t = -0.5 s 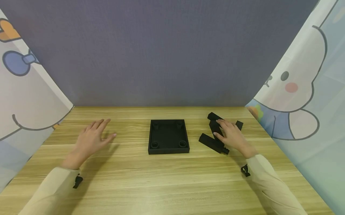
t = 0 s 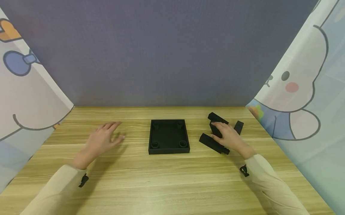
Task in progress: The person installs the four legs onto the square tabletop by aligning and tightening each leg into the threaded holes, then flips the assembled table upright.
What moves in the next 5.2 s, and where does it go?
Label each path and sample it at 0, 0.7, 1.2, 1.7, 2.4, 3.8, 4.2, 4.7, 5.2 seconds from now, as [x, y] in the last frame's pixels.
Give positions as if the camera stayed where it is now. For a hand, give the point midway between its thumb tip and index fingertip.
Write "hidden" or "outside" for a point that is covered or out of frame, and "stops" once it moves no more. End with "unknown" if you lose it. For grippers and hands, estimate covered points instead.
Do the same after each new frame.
black square table leg: [213, 143] [213, 143] [213, 143] [213, 143] [213, 143] [213, 138] [211, 134] [208, 127] [201, 121]
left hand: [119, 131] [136, 135] [145, 140] [151, 144] [152, 147] stops
right hand: [212, 131] [207, 135] [204, 138] [204, 138] [204, 138] [207, 130] [207, 126] [206, 119] [202, 113]

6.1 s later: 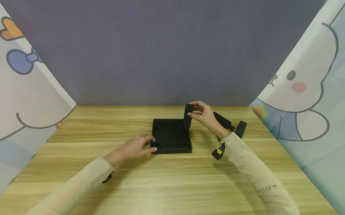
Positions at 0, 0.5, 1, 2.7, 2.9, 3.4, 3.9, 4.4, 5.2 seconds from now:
black square table leg: [188, 117] [180, 115] [169, 114] [159, 114] stops
right hand: [189, 109] [180, 108] [169, 107] [156, 107] stops

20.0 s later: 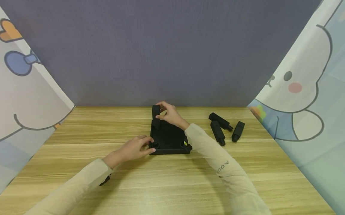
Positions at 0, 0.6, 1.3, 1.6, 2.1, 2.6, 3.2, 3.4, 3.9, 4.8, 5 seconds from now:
right hand: [153, 112] [153, 111] [153, 111] [154, 111] [161, 111] [171, 115] [184, 119] [190, 119] [202, 120] [216, 122] [217, 123]

